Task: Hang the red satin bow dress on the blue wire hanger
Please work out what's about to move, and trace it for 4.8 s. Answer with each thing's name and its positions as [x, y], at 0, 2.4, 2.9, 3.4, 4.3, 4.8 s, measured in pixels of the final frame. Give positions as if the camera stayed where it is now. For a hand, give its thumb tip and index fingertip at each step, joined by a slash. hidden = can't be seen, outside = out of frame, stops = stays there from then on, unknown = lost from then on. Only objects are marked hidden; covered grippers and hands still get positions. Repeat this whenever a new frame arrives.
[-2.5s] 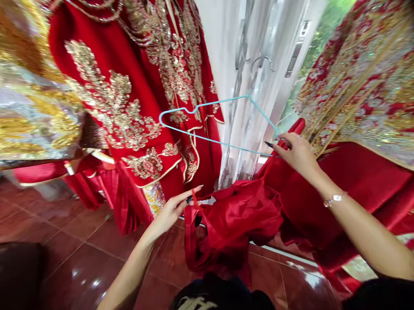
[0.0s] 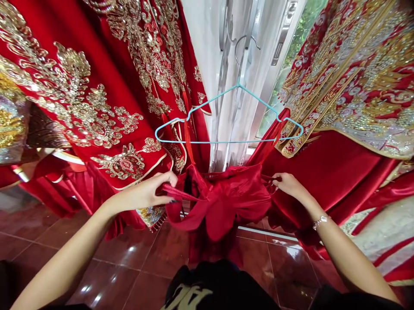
red satin bow dress: [220, 209] [224, 198] [215, 199] [216, 199] [224, 193] [222, 188]
left hand: [173, 194]/[170, 190] [186, 112]/[186, 97] [151, 137]/[156, 132] [159, 137]/[152, 150] [218, 113]/[200, 117] [215, 143]/[201, 140]
right hand: [273, 181]/[272, 182] [321, 96]/[335, 78] [302, 148]/[302, 137] [301, 141]/[305, 139] [271, 116]/[267, 99] [260, 135]/[271, 141]

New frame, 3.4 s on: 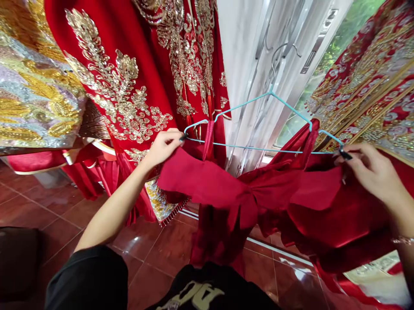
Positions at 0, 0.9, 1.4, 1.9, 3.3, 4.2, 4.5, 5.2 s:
red satin bow dress: [234, 205] [243, 199] [241, 194] [244, 193] [235, 200] [232, 200] [230, 200] [234, 199]
left hand: [189, 137]/[178, 148] [246, 119]/[228, 121] [239, 148]/[225, 143] [238, 132]/[255, 125] [225, 119]/[215, 123] [219, 81]/[207, 106] [224, 85]/[211, 109] [231, 158]/[223, 156]
right hand: [334, 155]/[338, 153] [302, 126]/[299, 107] [287, 144]/[299, 152] [310, 142]/[323, 111] [247, 142]/[239, 134] [213, 128]/[205, 134] [212, 137]/[207, 144] [299, 159]/[292, 159]

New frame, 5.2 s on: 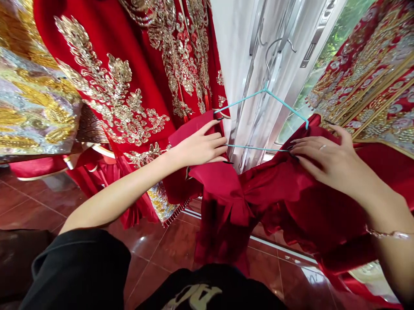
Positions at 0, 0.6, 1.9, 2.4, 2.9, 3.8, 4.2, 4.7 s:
red satin bow dress: [233, 200] [236, 199] [235, 199] [231, 211] [233, 242] [226, 238] [237, 239] [240, 243]
left hand: [228, 159]/[221, 156] [214, 150]/[203, 146] unknown
right hand: [298, 157]/[291, 158] [314, 145]/[300, 153] [315, 148]/[322, 142] [321, 153]/[323, 152] [298, 215]/[304, 221] [301, 198]/[305, 203] [344, 205]/[357, 202] [330, 199]/[344, 187]

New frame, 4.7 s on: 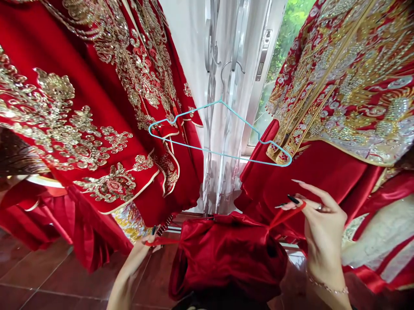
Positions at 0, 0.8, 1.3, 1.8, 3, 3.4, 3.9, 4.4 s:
red satin bow dress: [226, 257] [235, 234] [219, 236] [206, 234] [202, 227] [212, 224] [221, 226] [219, 222]
blue wire hanger: [220, 132] [220, 132] [211, 131] [230, 133] [227, 134] stops
left hand: [158, 230]/[157, 244] [179, 235]/[173, 241] [176, 232]/[172, 238] [163, 182]/[164, 179] [183, 136]/[179, 141] [152, 164]/[158, 152] [187, 247]/[176, 249] [163, 228]/[156, 233]
right hand: [294, 195]/[302, 182] [283, 150]/[336, 100] [250, 155]/[246, 119] [262, 133]/[270, 142] [263, 133]/[272, 145] [277, 159]/[289, 143] [256, 201]/[255, 199] [272, 193]/[270, 183]

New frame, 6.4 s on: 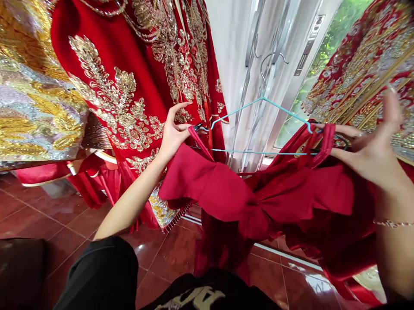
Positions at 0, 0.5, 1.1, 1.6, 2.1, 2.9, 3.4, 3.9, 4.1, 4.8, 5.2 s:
red satin bow dress: [243, 207] [234, 204] [236, 201] [238, 195] [243, 203] [244, 204] [235, 204] [236, 205] [240, 203] [238, 205] [234, 204]
left hand: [204, 128]/[189, 104] [212, 126]/[208, 98] [192, 166]/[196, 159] [187, 121]/[184, 137] [224, 105]/[210, 121] [225, 116]/[247, 100] [231, 115]/[245, 102] [283, 143]/[290, 138] [299, 148]/[308, 139] [220, 135]/[233, 104] [204, 137]/[216, 106]
right hand: [314, 158]/[384, 90] [302, 150]/[330, 100] [327, 176]/[326, 166] [338, 146]/[365, 140] [321, 136]/[340, 112] [336, 118]/[344, 92] [279, 105]/[279, 94] [309, 146]/[320, 145] [315, 140]/[320, 144] [286, 153]/[308, 122] [294, 151]/[309, 122]

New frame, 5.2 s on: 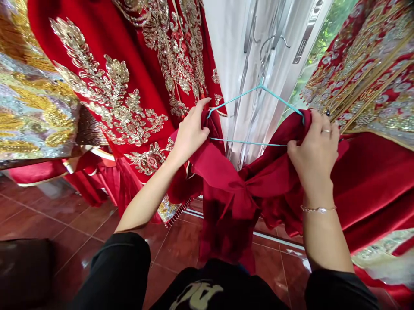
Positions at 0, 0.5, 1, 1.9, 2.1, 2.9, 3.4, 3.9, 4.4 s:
red satin bow dress: [236, 194] [239, 193] [238, 198] [240, 195] [238, 211] [241, 226] [244, 217] [248, 217] [243, 228]
left hand: [203, 130]/[214, 97] [221, 115]/[219, 97] [211, 121]/[218, 99] [177, 125]/[185, 126] [172, 159]/[181, 165] unknown
right hand: [293, 140]/[308, 111] [315, 132]/[311, 127] [294, 143]/[308, 120] [329, 154]/[334, 137] [313, 174]/[313, 157] [285, 198]/[285, 186] [276, 189]/[283, 180] [276, 195]/[280, 182] [258, 202]/[248, 196]

